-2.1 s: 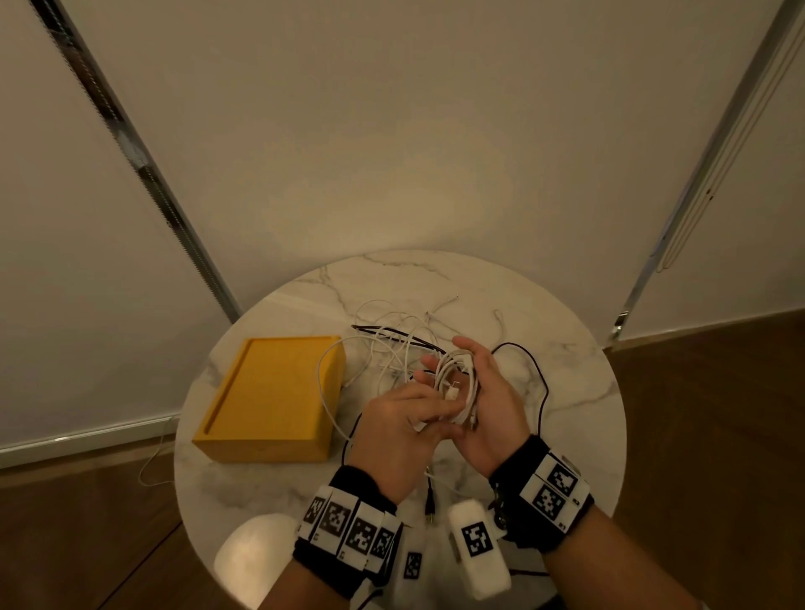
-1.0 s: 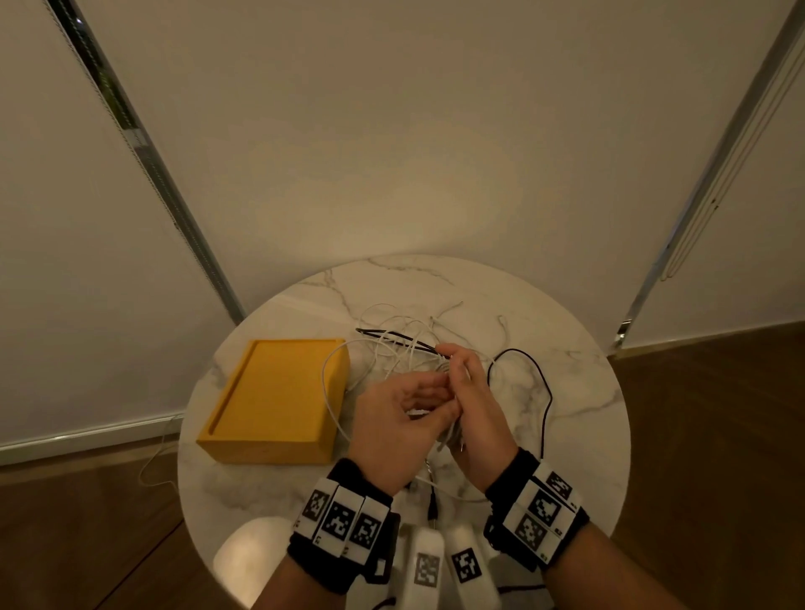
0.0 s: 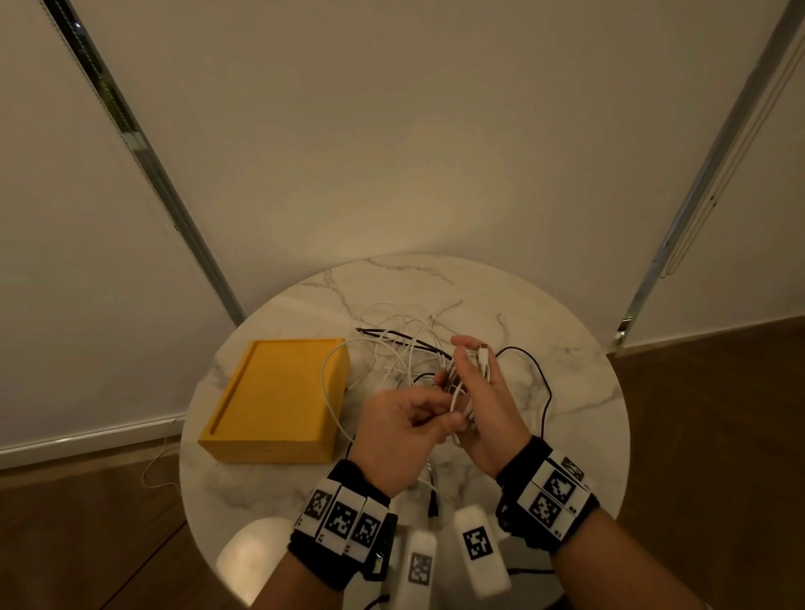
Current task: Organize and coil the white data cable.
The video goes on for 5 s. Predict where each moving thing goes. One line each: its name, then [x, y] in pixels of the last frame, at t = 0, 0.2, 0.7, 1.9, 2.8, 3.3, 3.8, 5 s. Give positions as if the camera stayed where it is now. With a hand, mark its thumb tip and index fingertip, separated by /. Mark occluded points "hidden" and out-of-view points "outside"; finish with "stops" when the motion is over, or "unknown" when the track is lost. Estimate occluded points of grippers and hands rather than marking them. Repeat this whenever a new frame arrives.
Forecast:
white data cable bundle: [464, 387] [467, 383] [469, 405] [486, 397] [478, 402] [460, 408] [468, 413] [507, 389]
left hand: [459, 416]/[466, 404] [465, 419]/[470, 418] [461, 412]/[464, 415] [472, 438]/[483, 450] [450, 406]/[447, 381] [458, 423]/[432, 344] [426, 395]/[460, 365] [492, 391]/[516, 370]
right hand: [458, 348]/[449, 340] [437, 367]/[440, 357] [437, 360]/[448, 375] [488, 333]/[467, 352] [474, 349]/[447, 371] [440, 363]/[415, 384] [431, 394]/[429, 405] [521, 335]/[484, 339]

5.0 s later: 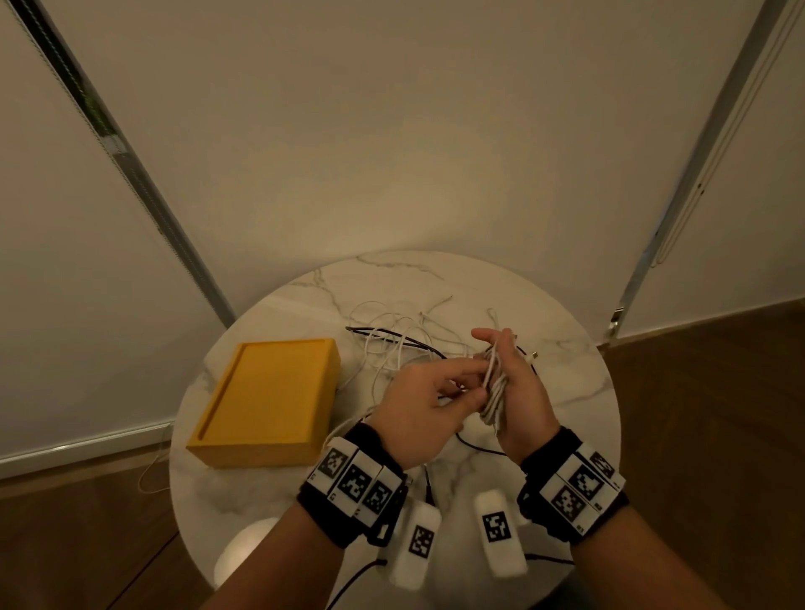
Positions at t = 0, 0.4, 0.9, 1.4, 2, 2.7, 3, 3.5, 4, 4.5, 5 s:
white data cable bundle: [493, 385] [485, 387] [478, 384] [484, 378] [461, 398] [460, 408] [468, 404] [466, 407] [478, 399] [486, 376] [481, 386]
left hand: [478, 387]/[501, 365] [480, 391]/[498, 381] [476, 419]/[484, 409] [446, 392]/[463, 420] [446, 398]/[451, 331] [462, 425]/[429, 327] [434, 399]/[424, 384] [420, 372]/[429, 354] [401, 325]/[419, 319] [480, 383]/[500, 380] [474, 417]/[493, 395]
right hand: [506, 331]/[471, 335] [497, 326]/[470, 351] [472, 329]/[456, 350] [500, 311]/[482, 335] [457, 337]/[427, 360] [439, 352]/[407, 369] [451, 340]/[427, 364] [438, 344]/[412, 377] [454, 326]/[447, 365] [498, 310]/[470, 345] [450, 339]/[462, 350]

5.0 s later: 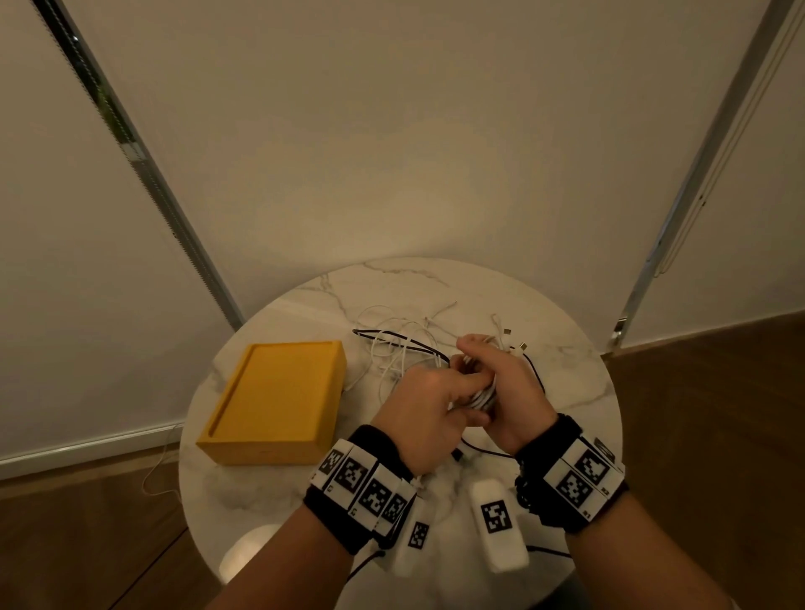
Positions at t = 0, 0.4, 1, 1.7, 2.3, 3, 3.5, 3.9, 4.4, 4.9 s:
white data cable bundle: [484, 385] [483, 384] [463, 402] [499, 370] [480, 387] [465, 404] [472, 403] [465, 406] [486, 368] [496, 366]
left hand: [478, 414]/[496, 394] [490, 401]/[496, 385] [441, 369]/[464, 355] [457, 386]/[468, 435] [460, 388]/[460, 334] [460, 421]/[455, 347] [403, 352]/[401, 317] [426, 381]/[440, 374] [446, 347]/[464, 339] [480, 383]/[491, 390]
right hand: [455, 340]/[467, 349] [461, 359]/[472, 358] [421, 381]/[419, 397] [482, 329]/[492, 330] [462, 345]/[450, 356] [437, 372]/[412, 375] [432, 372]/[433, 375] [422, 383]/[411, 394] [496, 294]/[461, 322] [463, 317]/[478, 316]

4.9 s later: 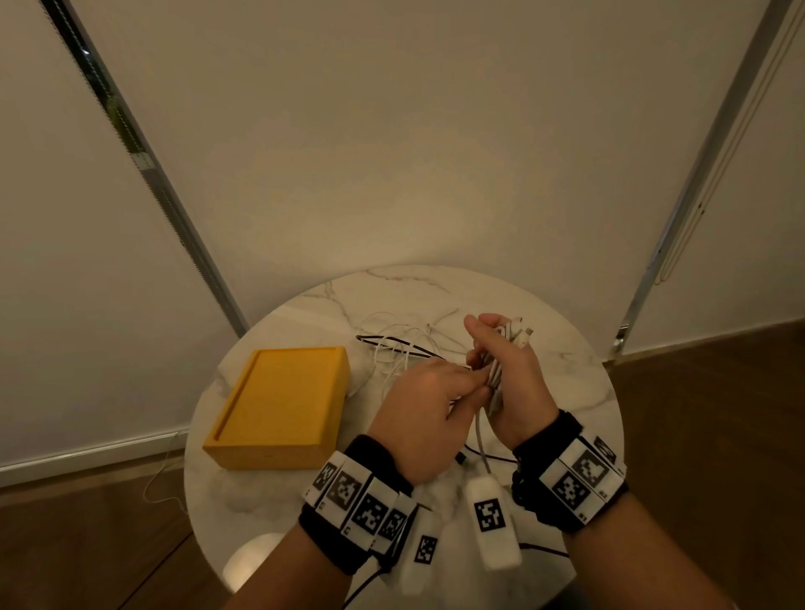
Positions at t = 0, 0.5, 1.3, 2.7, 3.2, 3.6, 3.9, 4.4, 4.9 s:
white data cable bundle: [497, 369] [494, 363] [486, 377] [463, 408] [471, 386] [479, 385] [480, 374] [479, 370] [468, 388]
left hand: [482, 385]/[492, 393] [474, 387]/[488, 381] [445, 409]/[453, 411] [444, 397]/[433, 357] [439, 364]/[455, 354] [469, 380]/[490, 376] [467, 369]/[492, 348] [467, 394]/[487, 383] [454, 404]/[472, 406]
right hand: [465, 321]/[479, 321] [462, 333]/[466, 323] [468, 337]/[465, 332] [430, 375]/[436, 398] [449, 341]/[439, 355] [472, 337]/[463, 351] [464, 338]/[457, 343] [453, 330]/[456, 340] [445, 346]/[440, 363]

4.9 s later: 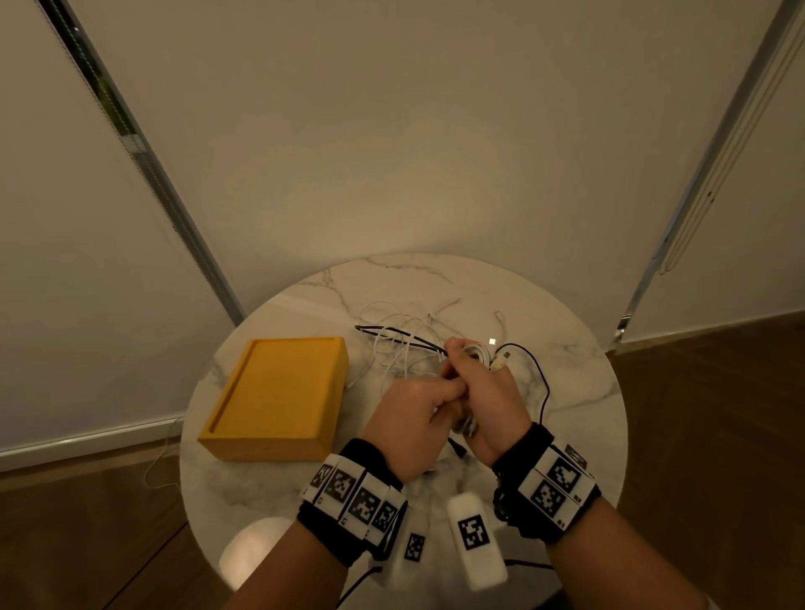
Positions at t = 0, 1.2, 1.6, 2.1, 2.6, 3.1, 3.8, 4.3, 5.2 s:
white data cable bundle: [472, 384] [457, 345] [454, 337] [454, 260] [443, 126] [422, 71] [486, 232] [426, 352] [432, 365]
left hand: [458, 400]/[476, 402] [450, 382]/[422, 331] [453, 388]/[419, 348] [437, 380]/[403, 333] [404, 351]/[383, 326] [415, 301]/[423, 303] [321, 245]/[340, 252] [348, 304]/[358, 309] [389, 383]/[404, 384]
right hand: [448, 340]/[443, 357] [435, 330]/[438, 344] [436, 332]/[444, 340] [429, 254]/[436, 264] [407, 101]/[411, 114] [381, 5]/[378, 12] [463, 210]/[462, 224] [389, 345]/[394, 362] [416, 331]/[402, 339]

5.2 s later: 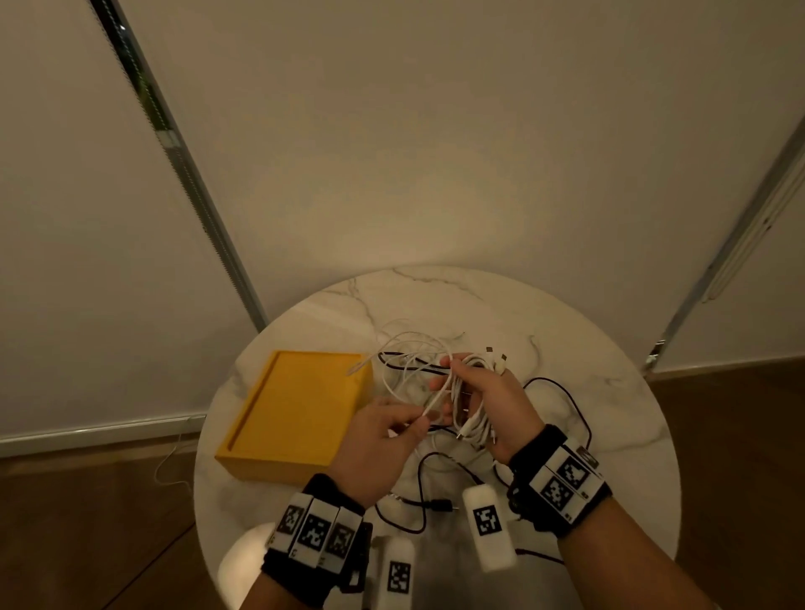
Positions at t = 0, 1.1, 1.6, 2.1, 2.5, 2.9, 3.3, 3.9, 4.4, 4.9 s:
white data cable bundle: [472, 400] [488, 427] [507, 433] [511, 436] [502, 437] [513, 421] [500, 434] [510, 415] [493, 273] [456, 245]
left hand: [424, 417]/[440, 419] [492, 444]/[490, 421] [480, 422]/[491, 417] [483, 381]/[500, 369] [501, 384]/[503, 373] [466, 388]/[472, 372] [478, 407]/[487, 395] [469, 436]/[482, 459] [447, 350]/[446, 374] [442, 273]/[445, 287]
right hand: [454, 360]/[438, 368] [448, 375]/[453, 398] [479, 415]/[464, 390] [494, 438]/[474, 419] [473, 447]/[463, 422] [501, 425]/[481, 399] [486, 437]/[461, 399] [477, 387]/[486, 360] [462, 262]/[468, 232] [417, 210]/[422, 215]

